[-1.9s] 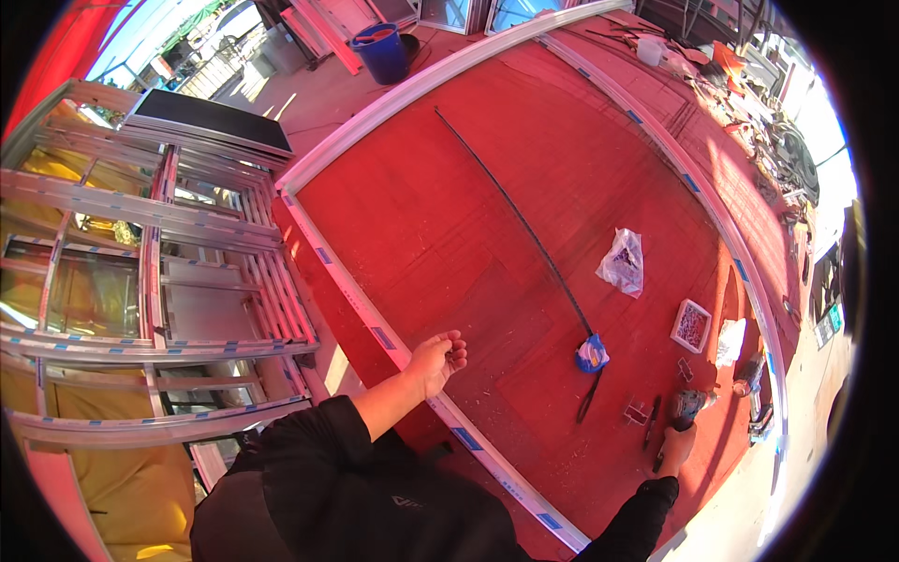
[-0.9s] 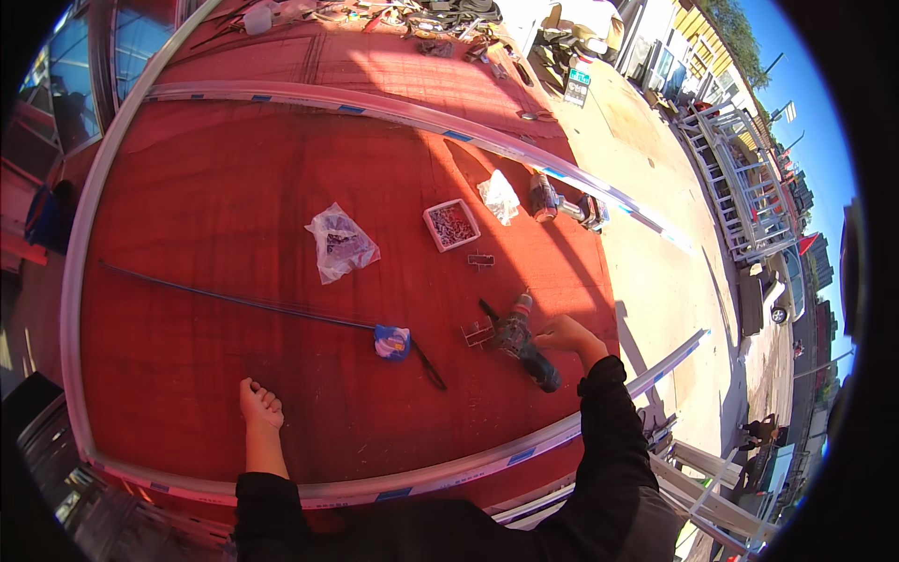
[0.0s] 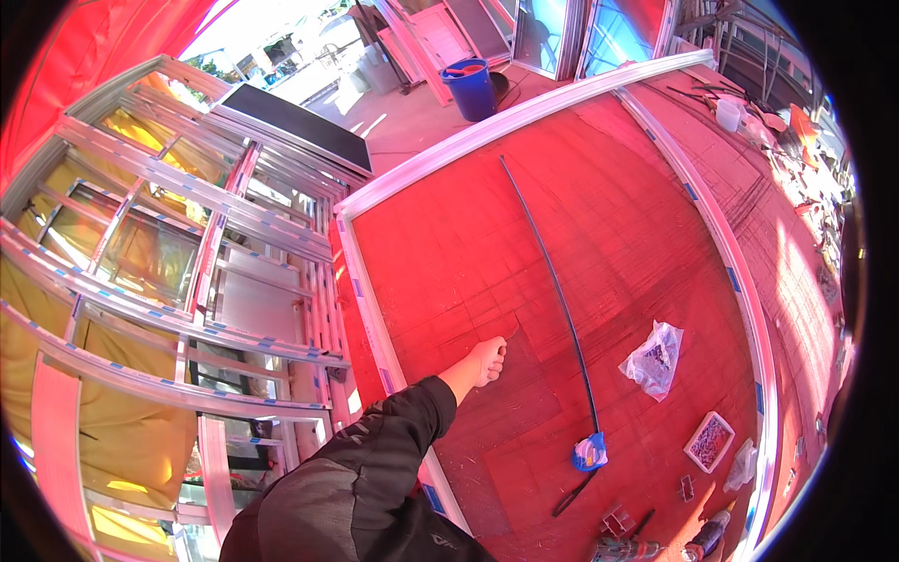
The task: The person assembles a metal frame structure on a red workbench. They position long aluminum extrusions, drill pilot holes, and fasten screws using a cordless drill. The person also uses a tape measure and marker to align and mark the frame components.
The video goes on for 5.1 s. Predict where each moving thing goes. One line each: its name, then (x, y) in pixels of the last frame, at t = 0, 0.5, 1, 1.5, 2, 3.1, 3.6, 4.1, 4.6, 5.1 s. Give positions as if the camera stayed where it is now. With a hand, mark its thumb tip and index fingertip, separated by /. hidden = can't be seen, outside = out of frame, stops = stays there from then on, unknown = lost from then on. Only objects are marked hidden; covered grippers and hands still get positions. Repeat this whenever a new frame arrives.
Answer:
blue cordless impact driver with yellow-taped bit: (707, 537) (657, 560) (371, 357) (373, 279) (332, 172) (316, 216) (292, 267) (301, 272) (303, 266) (295, 253)
grooved aluminum track extrusion: (503, 124) (503, 124) (503, 124) (503, 124) (503, 124) (503, 124) (503, 124) (433, 218) (431, 218) (421, 222)
small metal screw: hidden hidden hidden (415, 230) hidden (351, 156) (336, 229) (341, 233) (341, 227) (338, 219)
left hand: (505, 342)/(500, 352) (524, 349)/(525, 360) (442, 256)/(449, 255) (437, 224)/(442, 222) (343, 155)/(346, 158) (353, 138)/(354, 145) (339, 222)/(358, 219) (346, 223)/(354, 221) stops
right hand: (734, 504)/(755, 487) (635, 459)/(671, 430) (394, 311)/(408, 271) (381, 268)/(396, 234) (331, 178)/(339, 153) (312, 183)/(324, 182) (287, 230)/(297, 231) (294, 237)/(293, 235) (293, 229)/(294, 229) (296, 214)/(306, 219)

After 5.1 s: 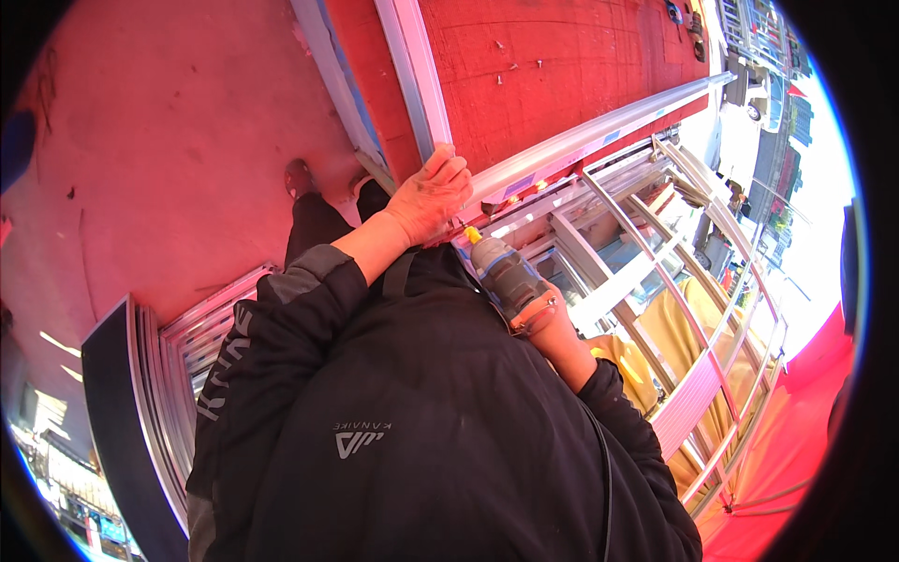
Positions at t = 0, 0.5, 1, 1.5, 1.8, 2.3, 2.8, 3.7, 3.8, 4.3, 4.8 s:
blue cordless impact driver with yellow-taped bit: (511, 284) (501, 277) (481, 266) (484, 265) (489, 239) outside hidden hidden hidden hidden hidden
grooved aluminum track extrusion: (412, 63) (408, 49) outside hidden hidden hidden hidden hidden hidden hidden hidden
left hand: (444, 205)/(463, 181) (448, 204)/(463, 183) (438, 220)/(455, 186) (478, 53)/(472, 47) (477, 68)/(472, 67) unknown
right hand: (506, 307)/(502, 282) (497, 305)/(506, 265) (506, 303)/(509, 285) (502, 292)/(506, 306) (485, 265)/(502, 241) unknown

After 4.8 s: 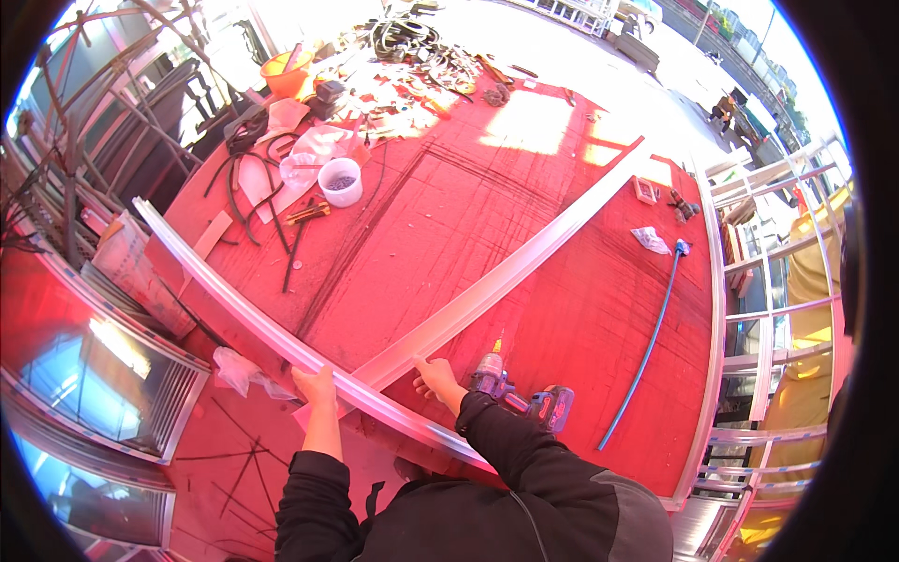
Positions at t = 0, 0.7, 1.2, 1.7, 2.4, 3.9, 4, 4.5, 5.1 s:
grooved aluminum track extrusion: (372, 403) (335, 387) (333, 382) (454, 399) stops
long aluminum extrusion with blue labels: (513, 270) (497, 259) (502, 249) (531, 250) (530, 269) (378, 245) (394, 238) (482, 293) (482, 293)
left hand: (328, 365)/(298, 362) (331, 372)/(309, 378) (333, 378)/(312, 378) (335, 395)/(319, 365) (347, 486)/(327, 469) (279, 442)/(259, 427) (294, 436)/(272, 417) (548, 496)/(562, 475) (662, 468)/(660, 442)
right hand: (415, 356)/(417, 373) (454, 297)/(451, 307) (460, 278)/(461, 280) (441, 326)/(435, 320) (421, 385)/(418, 378) (484, 478)/(477, 476) (492, 489)/(484, 486) (569, 546)/(561, 541) (667, 521)/(665, 518)

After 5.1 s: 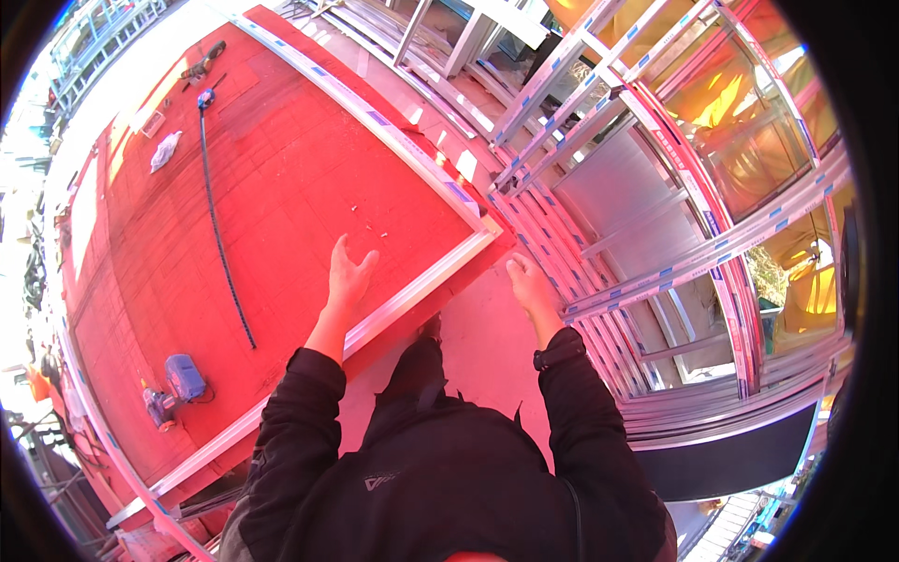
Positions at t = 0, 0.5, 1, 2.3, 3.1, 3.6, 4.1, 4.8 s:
blue cordless impact driver with yellow-taped bit: (173, 392) (173, 392) (173, 392) (173, 392) (173, 392) (173, 392) (181, 391) (551, 322)
grooved aluminum track extrusion: (316, 368) (406, 327) (317, 409) (336, 368) (318, 385) (273, 425) (276, 434) (340, 347)
long aluminum extrusion with blue labels: (372, 119) (372, 126) (360, 116) (403, 158) (397, 150) (337, 103) stops
left hand: (375, 252)/(343, 235) (411, 158)/(384, 147) (421, 173)/(395, 155) (402, 331)/(395, 316) (404, 330)/(397, 317) (196, 396)/(196, 406) (181, 383)/(182, 385) (459, 335)/(459, 304)
right hand: (507, 261)/(511, 253) (484, 239)/(486, 244) (486, 273)/(490, 270) (491, 253)/(482, 258) (493, 269)/(485, 264) (513, 345)/(514, 354) (316, 362)/(328, 364) (533, 336)/(540, 297)

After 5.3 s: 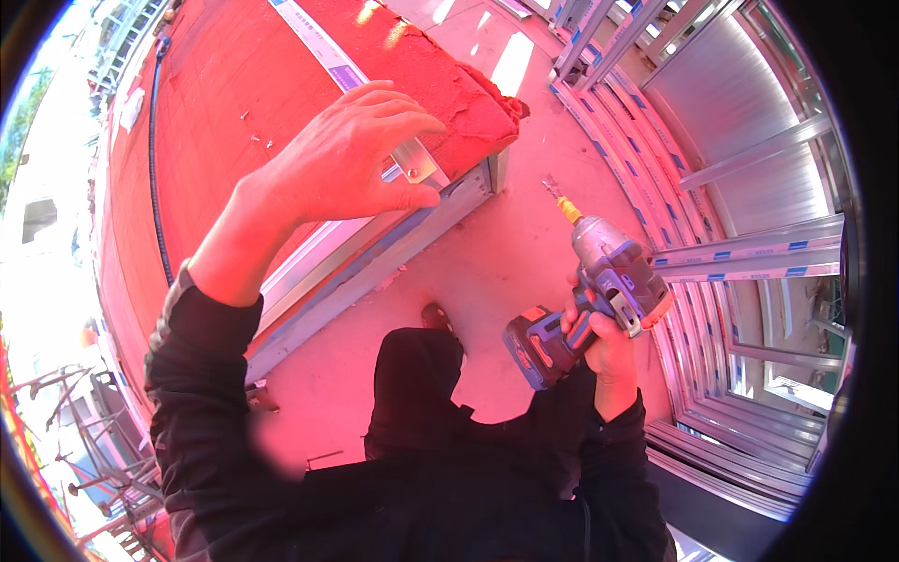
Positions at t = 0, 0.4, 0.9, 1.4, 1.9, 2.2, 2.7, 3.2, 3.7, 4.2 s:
blue cordless impact driver with yellow-taped bit: (601, 292) (546, 241) (485, 253) (478, 237) (466, 235) (478, 243) (453, 227) (447, 227) (451, 240) (448, 239)
grooved aluminum track extrusion: (302, 264) (298, 221) (279, 163) (216, 171) (241, 172) (237, 164) (204, 174) (248, 176) (253, 180) (261, 183)
long aluminum extrusion with blue labels: (320, 45) (294, 14) hidden hidden hidden hidden hidden hidden hidden hidden
small metal screw: (548, 184) (514, 134) (465, 157) (447, 146) (441, 143) (456, 147) (428, 154) (413, 147) (423, 163) (426, 160)
left hand: (414, 187)/(428, 130) (403, 155)/(404, 146) (411, 133)/(399, 131) (414, 142)/(395, 137) (452, 185)/(438, 140) (450, 172)/(437, 148) (474, 190)/(435, 155) (476, 179)/(446, 164) (495, 194)/(468, 182) (469, 192)/(468, 186)
right hand: (593, 318)/(587, 272) (548, 258)/(534, 202) (483, 265)/(474, 217) (474, 250)/(459, 215) (463, 245)/(448, 210) (468, 250)/(460, 216) (454, 240)/(433, 209) (448, 238)/(428, 201) (451, 249)/(429, 214) (451, 249)/(429, 214)

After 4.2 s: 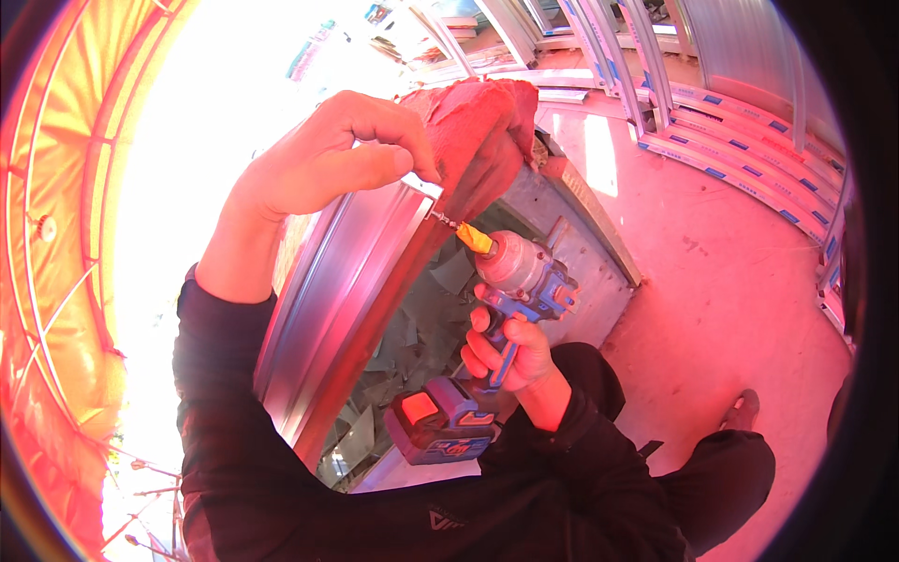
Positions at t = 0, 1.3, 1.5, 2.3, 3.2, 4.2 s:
blue cordless impact driver with yellow-taped bit: (506, 312) (503, 309) (505, 305) (512, 300) (500, 300) (654, 264)
grooved aluminum track extrusion: (330, 302) (370, 299) (368, 295) (345, 305) (334, 313) (257, 321)
small metal screw: (435, 214) (393, 214) (402, 218) (415, 219) (427, 220) hidden
left hand: (394, 170)/(418, 179) (375, 228)/(417, 184) (383, 225)/(420, 183) (387, 220)/(419, 188) (402, 223)/(432, 189) (439, 225)/(450, 197)
right hand: (516, 327)/(477, 288) (504, 325)/(468, 294) (503, 326)/(468, 298) (506, 326)/(476, 293) (492, 320)/(467, 298) (688, 278)/(646, 257)

